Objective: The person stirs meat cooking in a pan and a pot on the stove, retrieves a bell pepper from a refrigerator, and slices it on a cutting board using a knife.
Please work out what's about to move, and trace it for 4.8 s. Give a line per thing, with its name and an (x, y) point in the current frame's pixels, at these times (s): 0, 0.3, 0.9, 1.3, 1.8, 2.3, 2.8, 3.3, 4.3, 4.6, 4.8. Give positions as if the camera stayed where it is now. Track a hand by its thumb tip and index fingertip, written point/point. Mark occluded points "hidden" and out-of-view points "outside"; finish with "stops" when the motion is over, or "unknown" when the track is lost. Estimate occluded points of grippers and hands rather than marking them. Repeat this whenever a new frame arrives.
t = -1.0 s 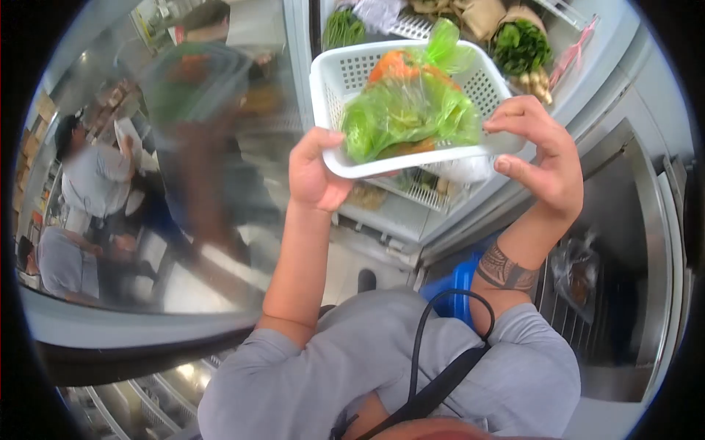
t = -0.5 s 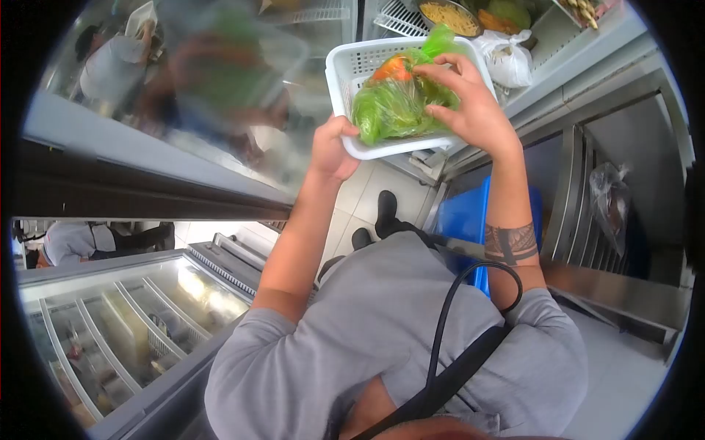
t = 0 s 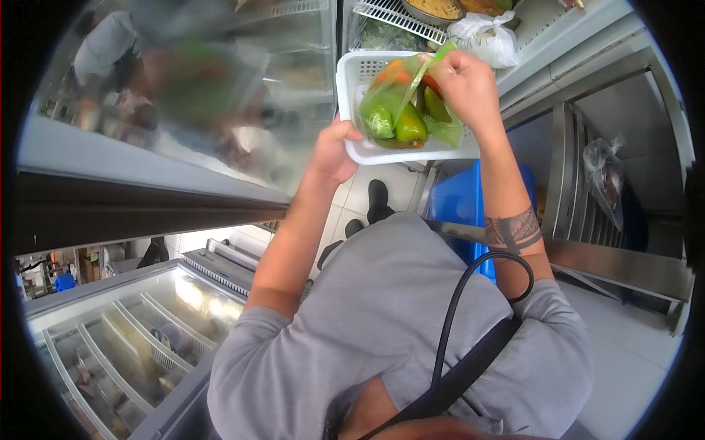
white plastic basket: (410, 107) (408, 104) (399, 104) (407, 110) (399, 101) (420, 16) hidden hidden hidden hidden hidden
green plastic bag of peppers: (405, 102) (398, 97) (389, 102) (394, 110) (392, 100) (420, 18) hidden hidden hidden hidden hidden
green-orange bell pepper: hidden hidden hidden (413, 111) (414, 98) (578, 11) (627, 72) (514, 64) (342, 214) (241, 212) (180, 212)
left hand: (353, 130)/(373, 106) (350, 129)/(370, 107) (349, 134)/(359, 100) (351, 132)/(367, 112) (336, 124)/(354, 107) (318, 49)/(348, 31) unknown
right hand: (432, 68)/(439, 71) (417, 63)/(417, 60) (404, 102)/(413, 85) (426, 123)/(415, 95) (428, 108)/(417, 86) (579, 22)/outside (627, 83)/(622, 51) (503, 66)/(501, 51) (337, 223)/(341, 208) (239, 211)/(249, 215) (197, 201)/(205, 199)

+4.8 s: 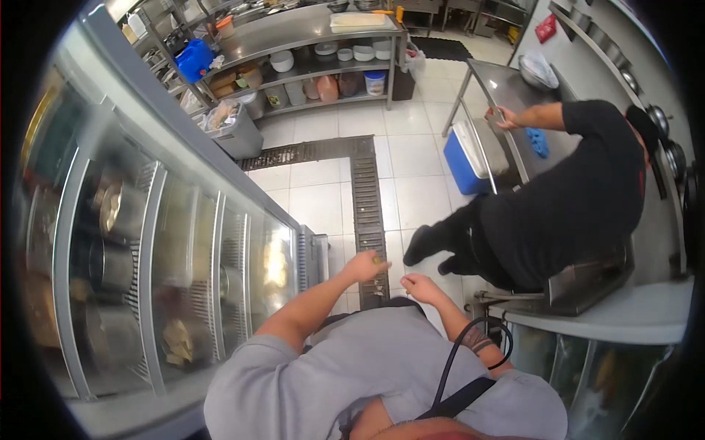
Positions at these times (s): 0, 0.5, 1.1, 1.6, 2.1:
green-orange bell pepper: (378, 260) hidden hidden (361, 14) (360, 12)
left hand: (386, 266)/(376, 263) (337, 160)/(332, 161) (340, 58)/(337, 65) (363, 16)/(360, 12) (360, 14)/(359, 11)
right hand: (402, 282)/(403, 283) (393, 167)/(396, 171) (377, 50)/(380, 53) (378, 10)/(376, 6) (377, 13)/(376, 14)

